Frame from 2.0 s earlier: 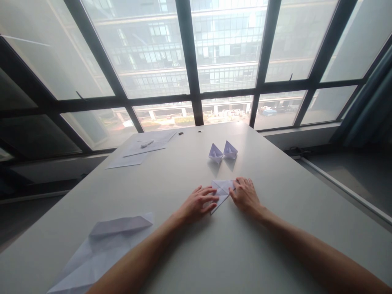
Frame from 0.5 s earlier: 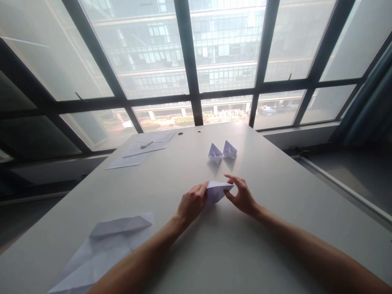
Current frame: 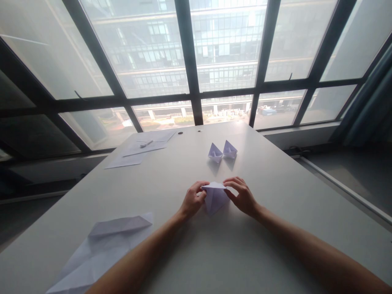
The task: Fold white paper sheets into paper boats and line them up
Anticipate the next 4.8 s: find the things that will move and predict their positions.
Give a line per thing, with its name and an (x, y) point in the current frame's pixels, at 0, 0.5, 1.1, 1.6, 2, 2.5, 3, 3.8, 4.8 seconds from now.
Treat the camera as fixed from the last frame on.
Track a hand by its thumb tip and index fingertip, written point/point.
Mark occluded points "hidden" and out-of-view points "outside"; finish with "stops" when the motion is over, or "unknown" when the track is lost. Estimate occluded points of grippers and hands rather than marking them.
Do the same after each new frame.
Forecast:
left hand: (207, 190)/(211, 185) (212, 197)/(215, 192) (215, 204)/(215, 203) (216, 204)/(218, 204) (217, 209)/(221, 208) (217, 213)/(222, 207) (217, 214)/(222, 207) (217, 213)/(222, 202) (210, 205)/(216, 201)
right hand: (225, 189)/(224, 189) (227, 203)/(220, 204) (223, 200)/(224, 200) (225, 203)/(223, 203) (223, 202)/(223, 200) (223, 205)/(222, 203) (225, 199)/(221, 200) (223, 199)/(220, 200) (230, 194)/(223, 194)

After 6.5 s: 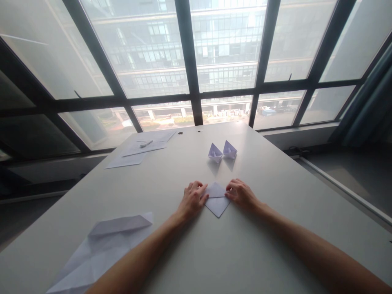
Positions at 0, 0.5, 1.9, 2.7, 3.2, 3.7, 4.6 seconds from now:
white folded paper boat: (217, 199) (216, 199) (215, 196) (217, 190) (217, 191) (218, 191) (219, 198)
left hand: (207, 194)/(210, 187) (207, 195)/(209, 190) (206, 188)/(206, 190) (208, 194)/(209, 194) (208, 194)/(211, 196) (206, 196)/(217, 192) (214, 202)/(220, 197)
right hand: (226, 194)/(227, 193) (227, 194)/(224, 191) (228, 189)/(228, 192) (229, 191)/(228, 195) (230, 190)/(226, 191) (229, 193)/(224, 198) (222, 196)/(215, 194)

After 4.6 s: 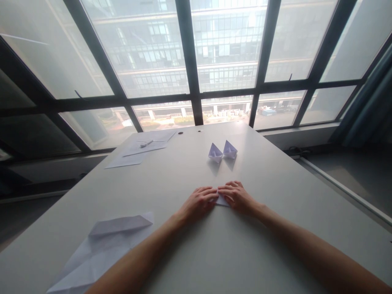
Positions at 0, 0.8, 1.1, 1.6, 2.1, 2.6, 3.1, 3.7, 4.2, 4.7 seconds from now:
white folded paper boat: (219, 198) (217, 196) (217, 197) (217, 197) (217, 197) (218, 197) (218, 195) (219, 189) (220, 190) (218, 194)
left hand: (214, 202)/(221, 197) (212, 198)/(215, 200) (211, 197)/(215, 197) (215, 204)/(216, 201) (216, 204)/(216, 200) (216, 203)/(216, 199) (216, 201)/(214, 201) (212, 196)/(213, 195) (211, 196)/(214, 184) (210, 196)/(214, 192)
right hand: (223, 196)/(216, 194) (222, 199)/(217, 196) (222, 199)/(217, 196) (222, 199)/(217, 196) (222, 199)/(217, 196) (223, 198)/(217, 196) (222, 205)/(218, 195) (225, 196)/(222, 178) (227, 191)/(224, 177) (227, 189)/(223, 183)

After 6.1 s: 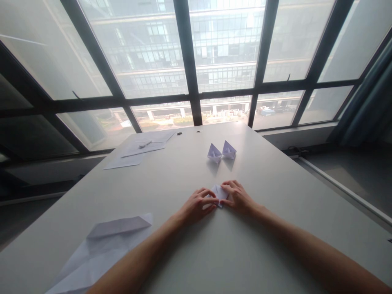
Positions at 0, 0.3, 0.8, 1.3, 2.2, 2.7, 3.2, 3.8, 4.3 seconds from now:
white folded paper boat: (219, 195) (219, 195) (219, 194) (218, 194) (220, 200) (220, 205) (219, 204) (219, 201) (217, 197)
left hand: (214, 205)/(221, 204) (214, 205)/(221, 204) (212, 197)/(213, 191) (212, 197)/(214, 196) (216, 200)/(214, 203) (217, 200)/(215, 205) (216, 198)/(212, 204) (215, 195)/(213, 200) (210, 190)/(212, 192)
right hand: (220, 201)/(219, 188) (220, 201)/(219, 189) (221, 202)/(219, 187) (220, 202)/(219, 186) (223, 199)/(223, 196) (221, 198)/(226, 199) (221, 197)/(226, 198) (222, 195)/(226, 197) (224, 190)/(227, 193)

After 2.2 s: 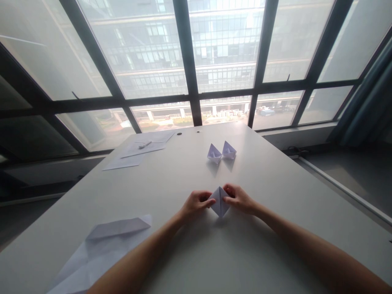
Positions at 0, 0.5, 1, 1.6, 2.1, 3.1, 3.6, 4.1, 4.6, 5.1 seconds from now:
white folded paper boat: (220, 201) (221, 205) (219, 205) (219, 202) (217, 198) (214, 183) (213, 184) (212, 195) (219, 206) (220, 201)
left hand: (217, 201)/(215, 204) (217, 201)/(215, 206) (216, 199)/(212, 205) (215, 196)/(213, 201) (210, 190)/(212, 193) (201, 182)/(201, 182) (200, 182)/(199, 179) (207, 189)/(204, 182) (217, 201)/(218, 196) (219, 200)/(214, 207)
right hand: (223, 200)/(223, 197) (221, 198)/(227, 200) (221, 197)/(226, 199) (222, 195)/(226, 197) (224, 191)/(228, 193) (232, 180)/(233, 181) (229, 183)/(231, 184) (221, 198)/(217, 197) (219, 204)/(223, 209) (220, 196)/(225, 203)

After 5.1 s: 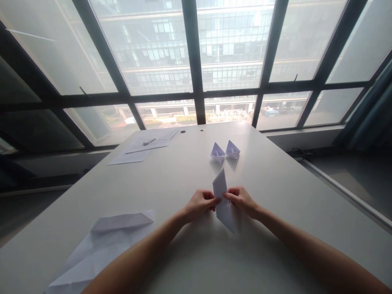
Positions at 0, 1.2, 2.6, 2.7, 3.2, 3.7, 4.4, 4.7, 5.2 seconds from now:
left hand: (221, 200)/(216, 206) (223, 200)/(218, 208) (222, 200)/(221, 190) (219, 198)/(220, 187) (220, 197)/(220, 187) (218, 196)/(221, 190) (220, 195)/(221, 193) (216, 196)/(218, 194) (214, 191)/(214, 189)
right hand: (223, 195)/(228, 203) (225, 190)/(229, 200) (222, 192)/(225, 195) (223, 192)/(226, 195) (229, 196)/(231, 195) (230, 196)/(232, 192) (230, 196)/(226, 189) (229, 197)/(225, 188) (231, 186)/(231, 179)

